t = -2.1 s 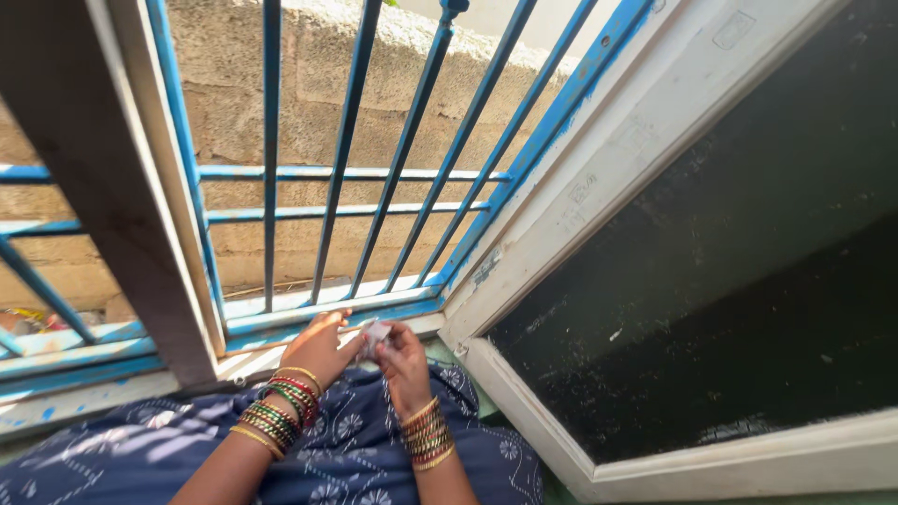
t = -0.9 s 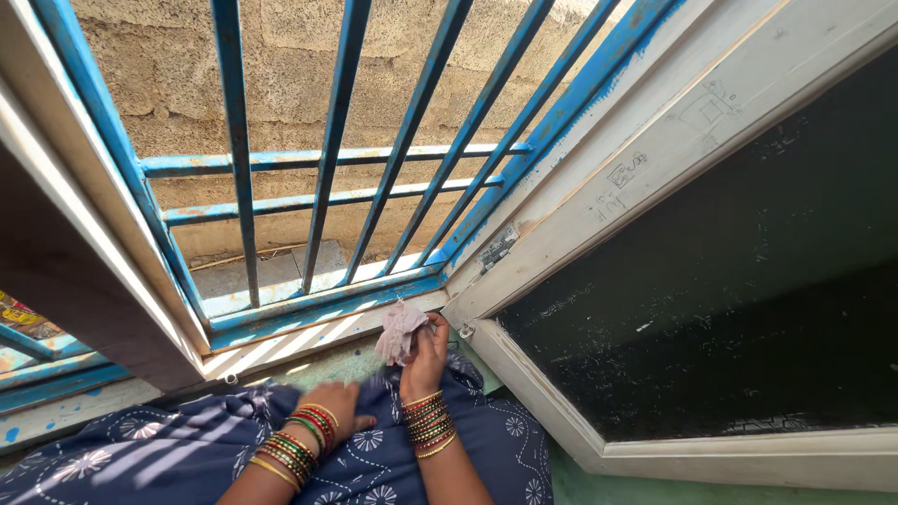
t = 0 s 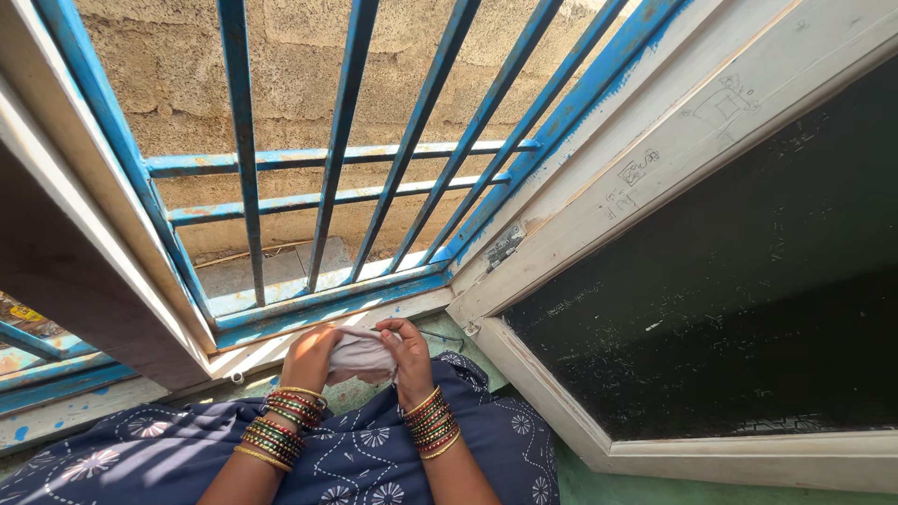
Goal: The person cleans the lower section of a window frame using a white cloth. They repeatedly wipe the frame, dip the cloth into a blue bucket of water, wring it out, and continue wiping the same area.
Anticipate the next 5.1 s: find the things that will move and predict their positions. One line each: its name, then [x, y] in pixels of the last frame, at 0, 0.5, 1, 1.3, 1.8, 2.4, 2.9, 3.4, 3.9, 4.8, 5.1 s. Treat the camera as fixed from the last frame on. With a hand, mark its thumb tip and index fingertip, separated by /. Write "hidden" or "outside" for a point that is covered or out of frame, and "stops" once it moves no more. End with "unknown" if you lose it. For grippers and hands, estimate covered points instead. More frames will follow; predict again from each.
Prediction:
small white cloth: [361, 353] [370, 326] [375, 356] [376, 336] [364, 351] [363, 342] [366, 339] [432, 277] [226, 326] [229, 323] hidden
left hand: [337, 340]/[342, 334] [359, 331]/[347, 316] [370, 337]/[372, 331] [364, 329]/[353, 325] [356, 348]/[335, 298] [353, 348]/[346, 338] [378, 369]/[369, 355] [329, 312]/[328, 304] [213, 338]/[168, 320] [221, 344]/[193, 309] [217, 339]/[197, 305]
right hand: [385, 333]/[380, 327] [396, 333]/[390, 335] [397, 339]/[390, 336] [398, 333]/[403, 318] [383, 353]/[402, 295] [381, 348]/[387, 338] [389, 337]/[374, 343] [424, 293]/[433, 272] [225, 353]/[228, 336] [242, 350]/[237, 325] [325, 302]/[332, 302]

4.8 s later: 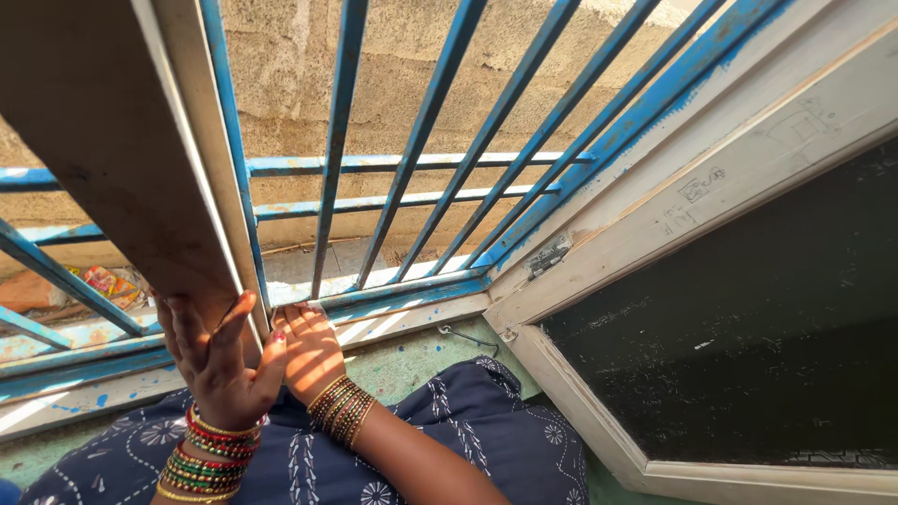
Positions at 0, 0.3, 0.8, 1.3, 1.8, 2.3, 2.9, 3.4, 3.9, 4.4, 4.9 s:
small white cloth: [275, 316] hidden hidden hidden hidden hidden hidden hidden hidden hidden [280, 340]
left hand: [277, 335]/[255, 300] [274, 331]/[259, 297] [283, 328]/[268, 294] [276, 329]/[271, 298] [282, 332]/[266, 296] [279, 336]/[261, 302] [270, 351]/[261, 303] [270, 348]/[264, 302] [267, 347]/[269, 303] [257, 356]/[269, 304] [250, 362]/[266, 306]
right hand: [286, 343]/[282, 318] [363, 300]/[369, 300] [390, 292]/[395, 293] [339, 309]/[344, 305] [443, 290]/[444, 270] [381, 317]/[372, 303] [315, 331]/[306, 302] [426, 304]/[412, 280] [299, 332]/[304, 303] [359, 304]/[350, 284] [282, 325]/[274, 310]

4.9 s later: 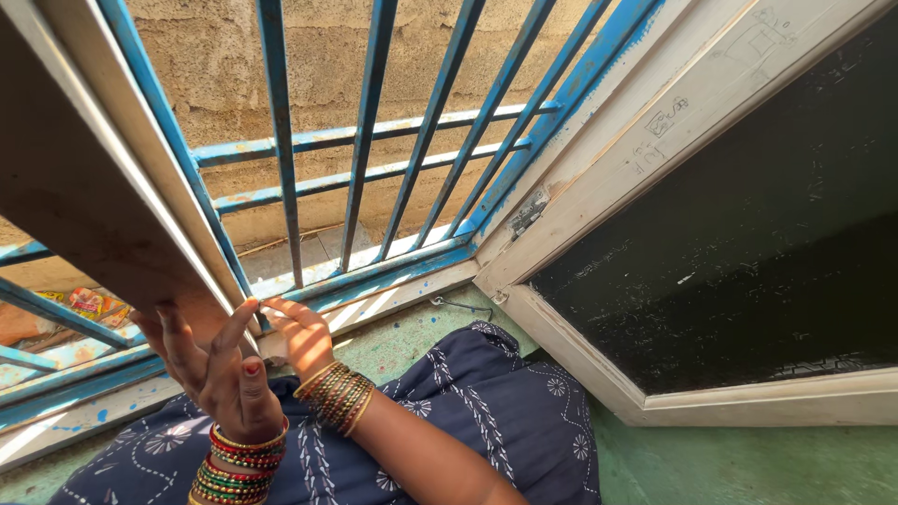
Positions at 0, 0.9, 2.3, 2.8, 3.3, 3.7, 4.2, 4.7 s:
small white cloth: [278, 337] [310, 332] [369, 294] [376, 356] [388, 320] [447, 261] [435, 268] [447, 259]
left hand: [240, 362]/[251, 305] [233, 360]/[255, 312] [326, 369]/[331, 350] [366, 367]/[363, 350] [363, 352]/[361, 322] [361, 347]/[360, 323] stops
right hand: [277, 322]/[268, 309] [313, 324]/[301, 309] [384, 305]/[373, 298] [385, 332]/[397, 306] [389, 318]/[388, 306] [443, 270]/[460, 254] [434, 275]/[446, 250] [434, 268]/[457, 249]

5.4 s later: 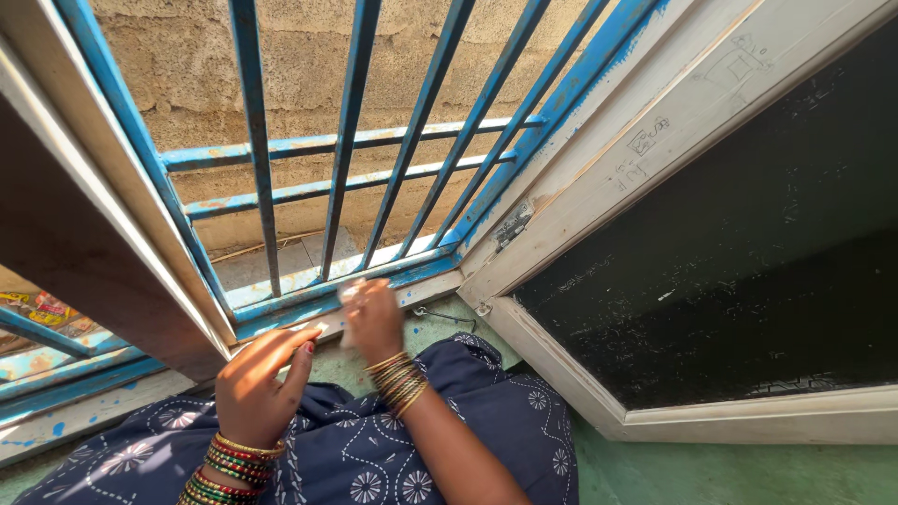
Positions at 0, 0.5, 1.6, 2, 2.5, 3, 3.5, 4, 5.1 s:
small white cloth: [351, 306] [398, 274] [393, 290] [396, 285] [311, 307] [275, 323] [256, 331] [267, 327] [253, 347]
left hand: [308, 345]/[314, 329] [232, 352]/[207, 344] [236, 352]/[212, 332] [236, 352]/[209, 332] [192, 358]/[168, 346] [127, 369]/[124, 354] [130, 363]/[134, 346] stops
right hand: [351, 301]/[352, 292] [390, 286]/[398, 274] [397, 271]/[404, 271] [382, 277]/[391, 275] [303, 305]/[312, 303] [264, 318]/[273, 312] [251, 334]/[247, 323] [258, 323]/[259, 312] [254, 344]/[246, 346]

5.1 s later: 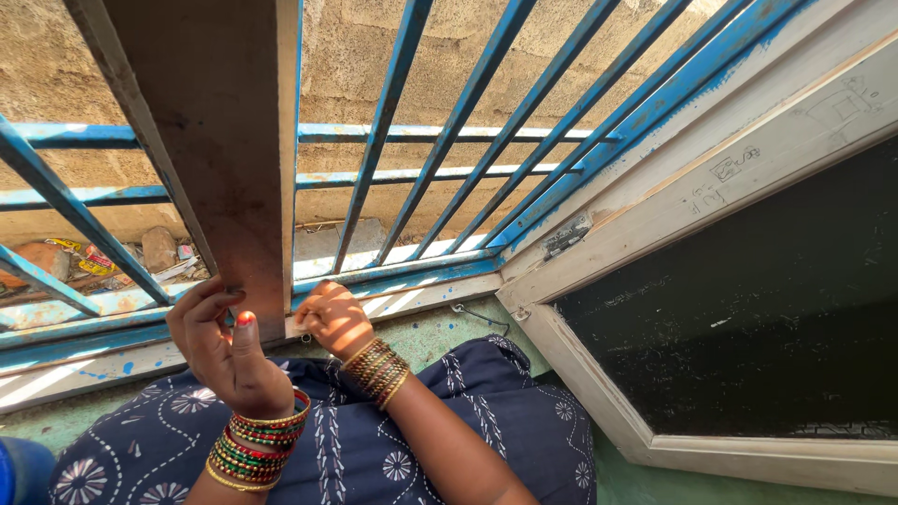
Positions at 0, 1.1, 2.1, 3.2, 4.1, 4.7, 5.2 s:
small white cloth: [309, 320] outside outside outside outside outside outside
left hand: [238, 312]/[239, 298] outside outside outside outside outside outside
right hand: [310, 317]/[302, 318] outside outside outside outside outside outside

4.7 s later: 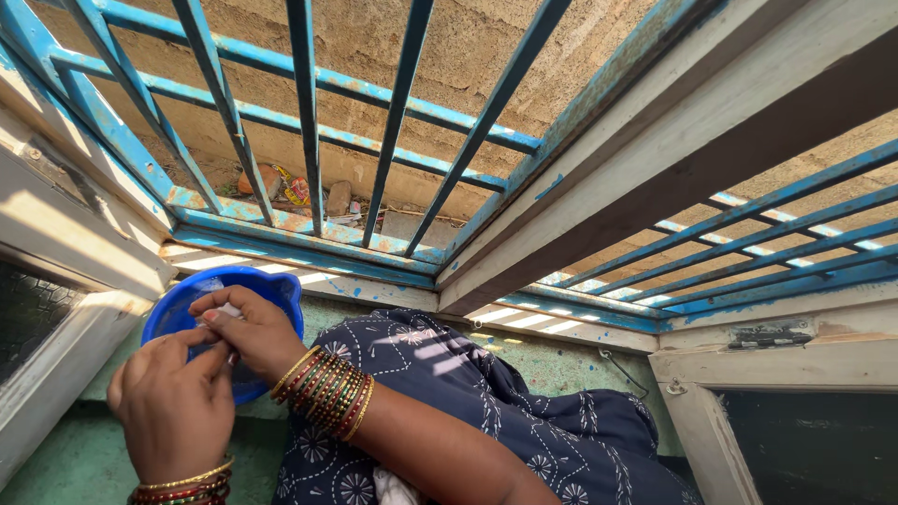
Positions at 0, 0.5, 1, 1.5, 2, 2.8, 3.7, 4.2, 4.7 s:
small white cloth: [224, 318] [214, 333] [191, 346] hidden hidden [601, 353] [578, 349] [577, 334] [592, 379]
left hand: [227, 365]/[222, 353] [210, 350]/[190, 325] [212, 385]/[166, 326] [210, 391]/[154, 334] [219, 381]/[154, 307] [606, 354]/[596, 327] [576, 340]/[571, 334] [558, 310]/[556, 308] [607, 367]/[615, 351]
right hand: [210, 318]/[200, 316] [202, 315]/[196, 322] [191, 342]/[188, 333] [177, 350]/[206, 356] [198, 384]/[175, 358] [598, 366]/[602, 339] [594, 357]/[593, 348] [610, 362]/[610, 363] [606, 362]/[599, 348]

